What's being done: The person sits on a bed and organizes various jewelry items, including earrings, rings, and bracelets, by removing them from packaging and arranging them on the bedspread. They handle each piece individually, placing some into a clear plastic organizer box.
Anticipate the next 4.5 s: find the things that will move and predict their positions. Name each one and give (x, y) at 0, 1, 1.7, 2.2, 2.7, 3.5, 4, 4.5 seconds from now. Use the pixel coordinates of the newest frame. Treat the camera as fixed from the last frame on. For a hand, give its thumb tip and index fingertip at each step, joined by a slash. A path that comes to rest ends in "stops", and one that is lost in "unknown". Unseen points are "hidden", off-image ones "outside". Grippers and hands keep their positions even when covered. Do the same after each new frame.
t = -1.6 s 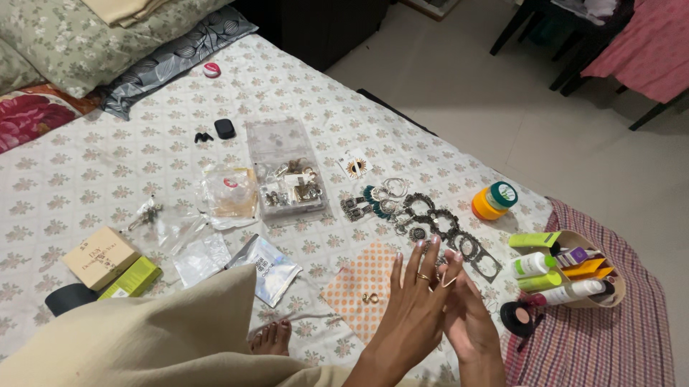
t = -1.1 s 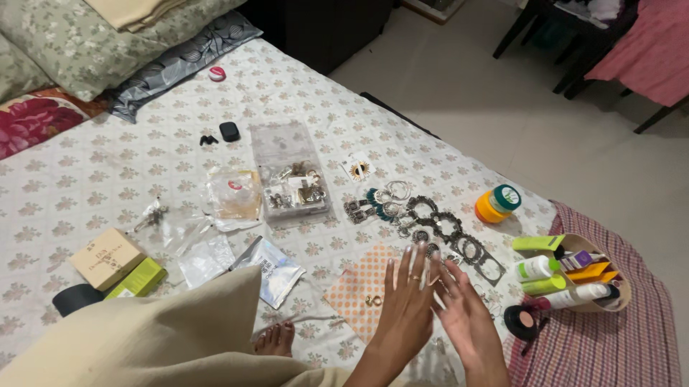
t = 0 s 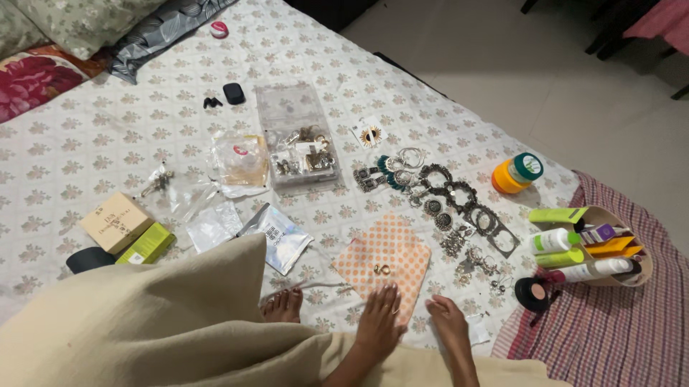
pair of small gold earrings: (381, 270) (381, 270) (381, 270) (381, 270) (381, 270) (381, 270) (382, 268) (443, 294)
left hand: (406, 325)/(400, 291) (400, 320)/(399, 298) (371, 287)/(362, 262) (382, 248)/(407, 269) (410, 277)/(428, 306) (335, 244)/(343, 242) (337, 243)/(345, 240) (343, 245)/(350, 243)
right hand: (427, 303)/(430, 299) (419, 336)/(428, 319) (386, 277)/(382, 265) (401, 281)/(399, 261) (414, 311)/(411, 297) (403, 276)/(402, 263) (383, 278)/(380, 269) (441, 299)/(446, 287)

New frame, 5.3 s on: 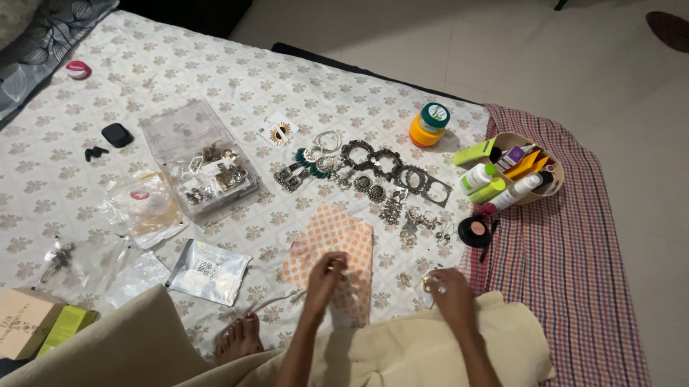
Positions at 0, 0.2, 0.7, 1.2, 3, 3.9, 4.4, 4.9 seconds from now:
yellow card with dark earrings: hidden hidden hidden hidden hidden hidden (240, 158) (296, 239)
small clear plastic earring packet: hidden hidden hidden hidden hidden hidden (240, 158) (299, 240)
left hand: (338, 261)/(343, 255) (356, 271)/(359, 264) (341, 268)/(345, 262) (339, 269)/(343, 262) (320, 266)/(323, 260) (310, 246)/(312, 240) (308, 247)/(309, 241) (269, 230)/(307, 225)
right hand: (432, 283)/(430, 274) (409, 285)/(404, 275) (414, 281)/(405, 272) (414, 282)/(412, 278) (419, 269)/(436, 251) (217, 192)/(234, 177) (240, 164)/(243, 158) (314, 240)/(300, 223)

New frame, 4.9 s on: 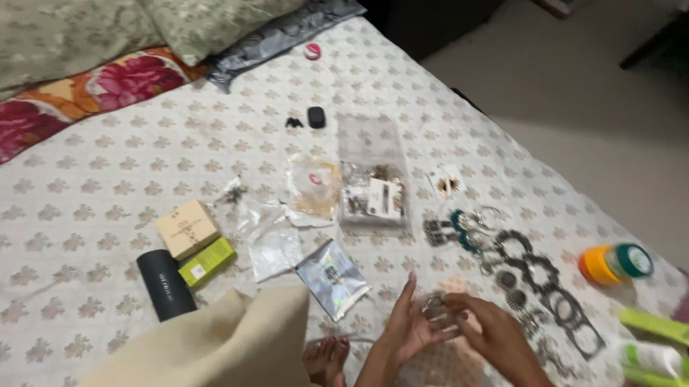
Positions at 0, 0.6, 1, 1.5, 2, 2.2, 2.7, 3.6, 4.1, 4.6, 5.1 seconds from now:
orange polka-dot cloth: (441, 363) (441, 363) (441, 363) (441, 363) (441, 363) (441, 363) (441, 363) (441, 363) (462, 343) (481, 362) (478, 366)
yellow card with dark earrings: (436, 307) (473, 344) (469, 344) (478, 351) (528, 365) (536, 362) (559, 370) (449, 341) (462, 351) (468, 355) (473, 361)
small clear plastic earring packet: (438, 310) (464, 340) (461, 340) (466, 345) (447, 325) (440, 319) (433, 314) (370, 281) (377, 277) stops
left hand: (410, 280)/(448, 297) (450, 314)/(472, 309) (445, 318)/(466, 310) (456, 331)/(465, 318) (427, 311)/(436, 299) (417, 306)/(423, 294) (408, 302)/(418, 291) (373, 292)/(361, 264) (424, 316)/(421, 287) (457, 358)/(465, 346) (456, 376)/(476, 355)
right hand: (460, 323)/(452, 297) (492, 376)/(509, 380) (489, 377)/(479, 359) (499, 367)/(492, 359) (545, 369)/(535, 365) (555, 370)/(548, 363) (581, 378)/(570, 364) (464, 346)/(462, 338) (477, 360)/(476, 356) stops

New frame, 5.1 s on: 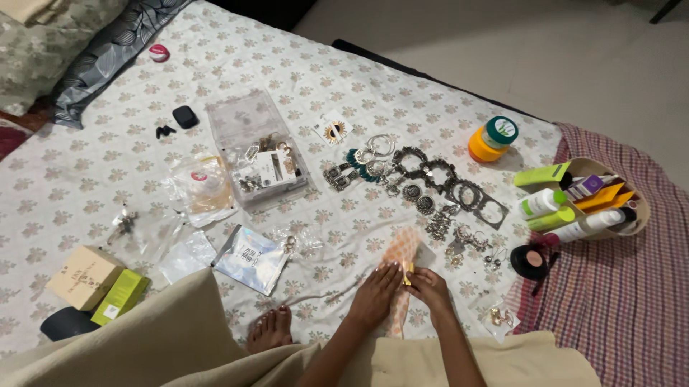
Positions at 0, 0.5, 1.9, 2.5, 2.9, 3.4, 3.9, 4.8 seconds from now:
orange polka-dot cloth: (399, 274) (401, 274) (353, 257) (355, 268) (345, 281) (338, 294) stops
yellow card with dark earrings: (407, 273) (405, 273) (396, 259) (399, 254) (414, 258) (388, 245) (391, 234) (315, 218)
left hand: (391, 292)/(400, 267) (393, 289)/(397, 267) (402, 283)/(385, 267) (356, 288)/(347, 292) (336, 281)/(324, 283) (374, 244)/(375, 232) (378, 244)/(378, 230) (305, 224)/(302, 214)
right hand: (411, 274)/(409, 270) (412, 275)/(410, 271) (407, 254)/(406, 245) (414, 250)/(410, 239) (427, 253)/(421, 238) (407, 245)/(407, 234) (397, 244)/(403, 236) (382, 212)/(382, 210)

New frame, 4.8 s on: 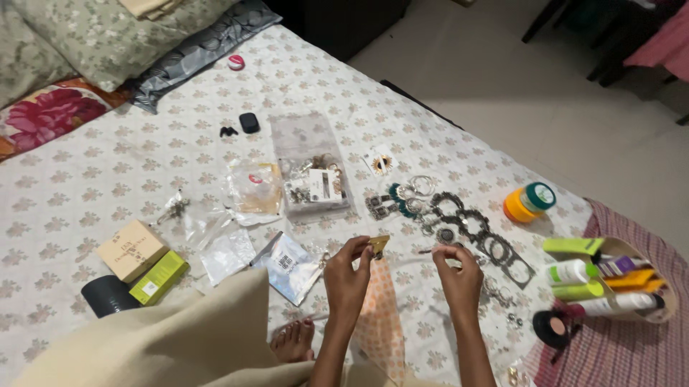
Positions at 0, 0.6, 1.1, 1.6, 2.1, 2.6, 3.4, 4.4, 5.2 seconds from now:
yellow card with dark earrings: (378, 245) (367, 239) (381, 249) (398, 261) (430, 256) (429, 256) (427, 264) (452, 236) (398, 223)
left hand: (368, 248)/(365, 238) (357, 240)/(355, 231) (371, 248)/(368, 238) (387, 254)/(384, 247) (416, 251)/(415, 238) (416, 248)/(414, 235) (415, 255)/(414, 241) (370, 238)/(375, 231) (349, 230)/(351, 225)
right hand: (437, 252)/(437, 251) (424, 249)/(420, 251) (466, 312)/(463, 313) (453, 309)/(448, 310) (449, 265)/(449, 260) (452, 265)/(457, 260) (436, 276)/(434, 272) (464, 239)/(465, 236) (411, 224)/(410, 223)

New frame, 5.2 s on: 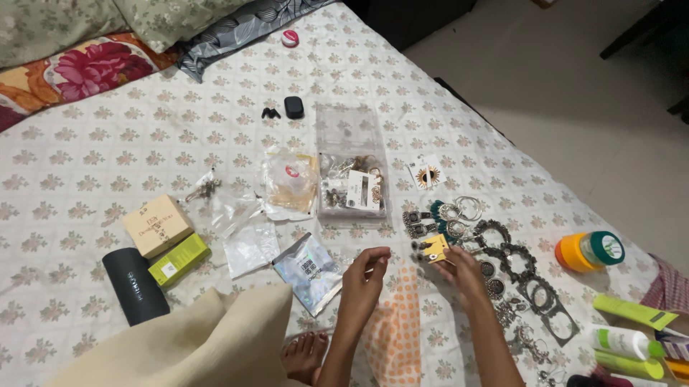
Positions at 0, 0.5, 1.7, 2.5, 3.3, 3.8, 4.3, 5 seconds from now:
left hand: (383, 259)/(386, 251) (380, 260)/(384, 255) (387, 263)/(390, 255) (386, 263)/(389, 257) (392, 272)/(393, 266) (403, 268)/(403, 261) (414, 269)/(425, 245) (421, 273)/(432, 256)
right hand: (448, 254)/(445, 251) (446, 252)/(445, 248) (444, 258)/(440, 255) (436, 253)/(437, 251) (439, 262)/(434, 252) (462, 261)/(460, 256) (443, 279)/(442, 262) (443, 280)/(446, 265)

